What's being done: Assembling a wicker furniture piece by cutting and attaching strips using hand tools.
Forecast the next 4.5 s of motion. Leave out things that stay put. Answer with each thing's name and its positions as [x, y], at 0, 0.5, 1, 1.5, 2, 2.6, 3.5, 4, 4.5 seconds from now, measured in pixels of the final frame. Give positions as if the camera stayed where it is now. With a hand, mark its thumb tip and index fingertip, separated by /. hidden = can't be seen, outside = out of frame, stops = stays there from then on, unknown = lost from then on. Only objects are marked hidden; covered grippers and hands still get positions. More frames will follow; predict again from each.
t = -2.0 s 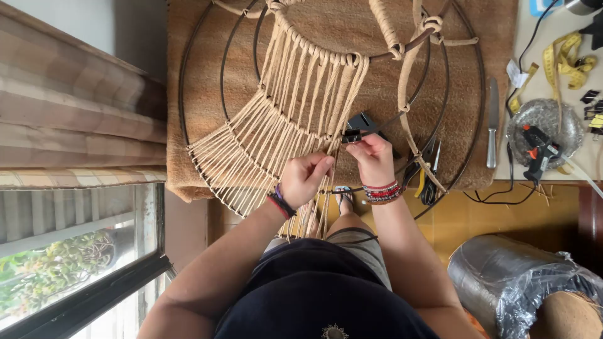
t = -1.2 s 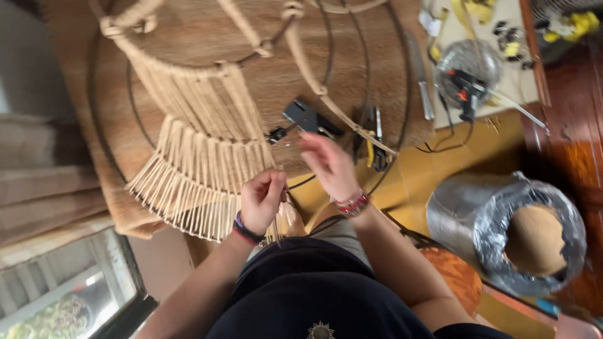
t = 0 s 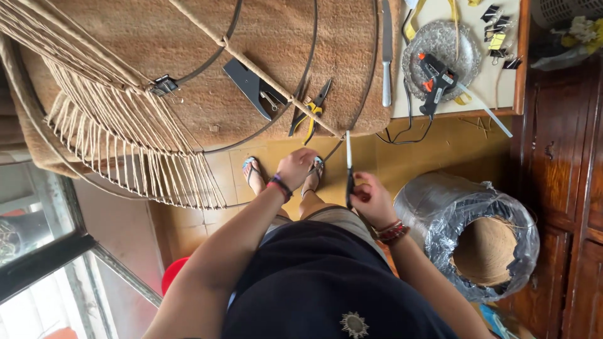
black-handled scissors: [350, 173] [362, 162] [364, 146] [349, 139] [327, 135] [288, 126] [151, 37] [147, 20] [309, 111]
tan weaving cord end: hidden hidden hidden hidden hidden [96, 20] [157, 33] [161, 35] hidden
small tan scrap: hidden hidden [350, 70] [336, 58] stops
left hand: [316, 157]/[318, 153] [338, 142]/[326, 140] [348, 86]/[339, 78] [301, 118]/[303, 102] [266, 125]/[264, 123] [251, 175]/[234, 155] outside outside [146, 145]/[160, 139]
right hand: [349, 198]/[355, 174] [361, 186]/[366, 163] [359, 170]/[365, 149] [345, 165]/[350, 141] [328, 161]/[329, 139] [291, 154]/[278, 129] [114, 77]/[115, 23] [109, 69]/[112, 0] [278, 138]/[304, 123]

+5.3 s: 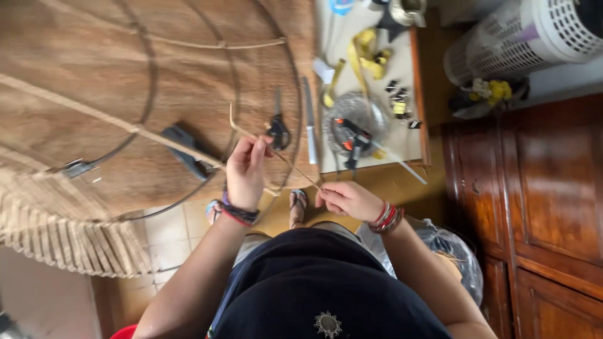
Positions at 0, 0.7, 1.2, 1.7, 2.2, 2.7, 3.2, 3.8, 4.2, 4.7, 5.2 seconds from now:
yellow and black pliers: [254, 167] [254, 167] [254, 167] [254, 167] [254, 167] [243, 187] [204, 172] [204, 154] [131, 108] [104, 97] [108, 108]
short piece of tan cord: [278, 155] [378, 143] [447, 119] hidden hidden hidden hidden hidden hidden hidden hidden
tan weaving cord end: hidden hidden hidden [15, 120] [15, 120] [15, 120] [15, 120] [4, 146] outside outside outside
left hand: [261, 140]/[266, 148] [289, 188]/[283, 193] [332, 173]/[329, 148] [298, 163]/[298, 155] [259, 183]/[244, 167] [253, 199]/[244, 203] [92, 198]/[58, 158] [14, 154]/[17, 148] outside outside outside
right hand: [320, 192]/[323, 207] [391, 167]/[386, 179] [450, 139]/[461, 134] [318, 147]/[318, 126] [273, 169]/[263, 157] [263, 190]/[256, 183] [198, 212]/[176, 203] [194, 166]/[184, 163] [144, 123]/[93, 89] [102, 78]/[67, 80] [90, 90]/[77, 86]

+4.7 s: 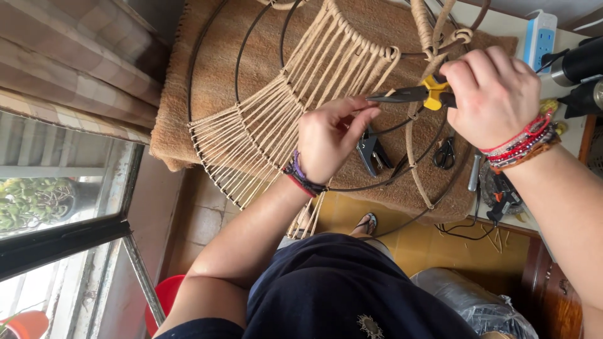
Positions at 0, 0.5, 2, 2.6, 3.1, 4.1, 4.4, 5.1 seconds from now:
yellow and black pliers: [432, 93] [424, 102] [422, 106] [420, 103] [419, 97] [437, 106] [477, 155] [473, 144]
tan weaving cord end: [379, 102] [378, 101] [377, 113] [370, 114] [374, 109] [384, 112] hidden hidden
left hand: [377, 113]/[373, 107] [381, 110]/[371, 115] [381, 118]/[380, 115] [383, 116]/[379, 109] [382, 109]/[378, 103] [391, 117]/[382, 127] [387, 99]/[393, 103] [535, 280]/[538, 278]
right hand: [470, 83]/[452, 76] [449, 87]/[442, 81] [459, 103]/[448, 93] [447, 70]/[440, 73] [451, 73]/[437, 66] [468, 107]/[456, 79] [463, 165]/[470, 172] [469, 248]/[485, 234]

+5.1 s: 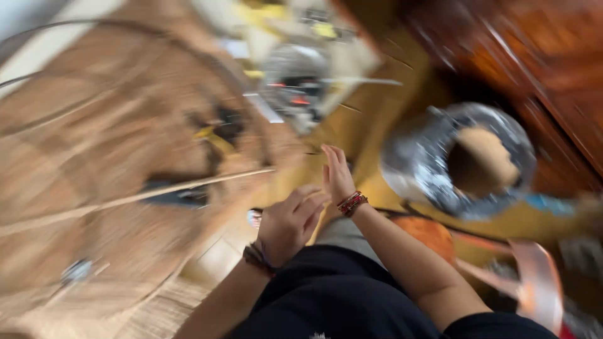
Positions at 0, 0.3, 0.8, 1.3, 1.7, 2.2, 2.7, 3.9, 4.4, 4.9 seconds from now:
long loose tan cord: hidden hidden [469, 143] [471, 126] [413, 155] [282, 222] [270, 322] outside [255, 331] [253, 315]
left hand: [323, 204]/[327, 196] [445, 184]/[458, 172] [486, 144]/[494, 137] [481, 142]/[490, 134] [417, 164]/[411, 165] [262, 266]/[251, 263] outside outside outside outside
right hand: [327, 166]/[323, 146] [427, 177]/[437, 164] [452, 146]/[456, 147] [465, 132]/[461, 133] [420, 155]/[417, 159] [361, 215]/[361, 211] [321, 284]/[321, 271] outside [306, 320]/[308, 307] [318, 298]/[318, 287]

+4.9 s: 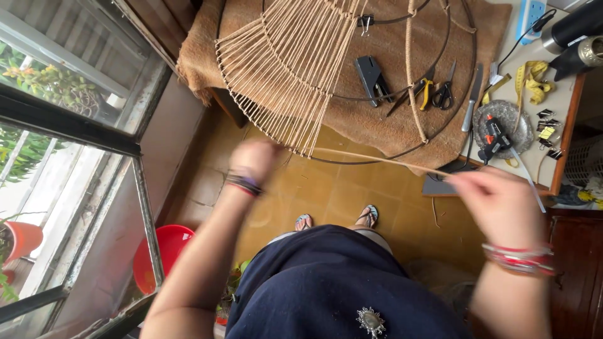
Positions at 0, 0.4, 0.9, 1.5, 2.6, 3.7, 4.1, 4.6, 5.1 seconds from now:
black-handled scissors: [445, 89] [445, 89] [445, 89] [445, 89] [445, 89] [445, 89] [444, 87] [479, 113] [485, 189]
long loose tan cord: [367, 157] [377, 172] [373, 169] [366, 137] [360, 170] [453, 126] [435, 104] [429, 113] [383, 181]
left hand: [280, 148]/[284, 150] [330, 165]/[330, 157] [330, 171]/[337, 168] [270, 157]/[256, 156] [299, 156]/[287, 155] [415, 133]/[407, 119] [424, 106]/[420, 116] [410, 116]/[409, 127] [318, 181]/[304, 194]
right hand: [454, 181]/[454, 180] [403, 183]/[409, 182] [417, 184]/[419, 182] [471, 180]/[478, 180] [437, 180]/[443, 179] [478, 121]/[477, 125] [433, 102]/[448, 88] [472, 130]/[466, 123] [447, 178]/[462, 181]

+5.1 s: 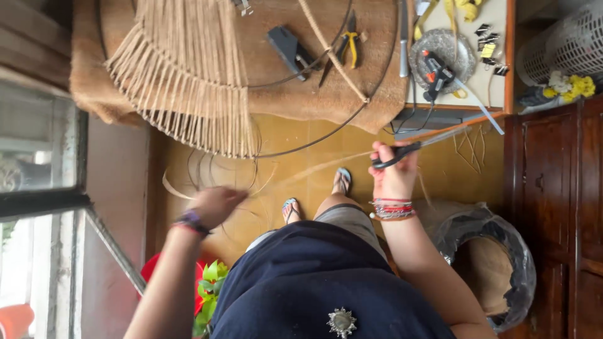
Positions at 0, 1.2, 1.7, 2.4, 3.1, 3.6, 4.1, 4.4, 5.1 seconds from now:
black-handled scissors: [417, 146] [388, 173] [378, 236] [515, 212] [399, 43] [382, 33] stops
yellow and black pliers: [351, 38] [351, 38] [351, 38] [351, 38] [351, 38] [346, 40] [377, 39] [349, 86] [355, 88]
long loose tan cord: [316, 169] [316, 189] [360, 200] [493, 196] [399, 67] [320, 61] [251, 50] [266, 47] [295, 59]
left hand: [247, 191]/[240, 206] [295, 203]/[300, 205] [347, 206]/[347, 209] [477, 193]/[473, 203] [395, 80]/[408, 84] [323, 71]/[337, 68] [254, 58]/[268, 59] [262, 55]/[276, 56] [290, 67]/[299, 73]
right hand: [380, 144]/[395, 143] [348, 181]/[364, 171] [367, 263]/[362, 237] [471, 232]/[478, 216] [389, 77]/[395, 56] [332, 62]/[359, 25] [369, 56]/[367, 51] [367, 91]/[344, 63] [372, 89]/[351, 59]

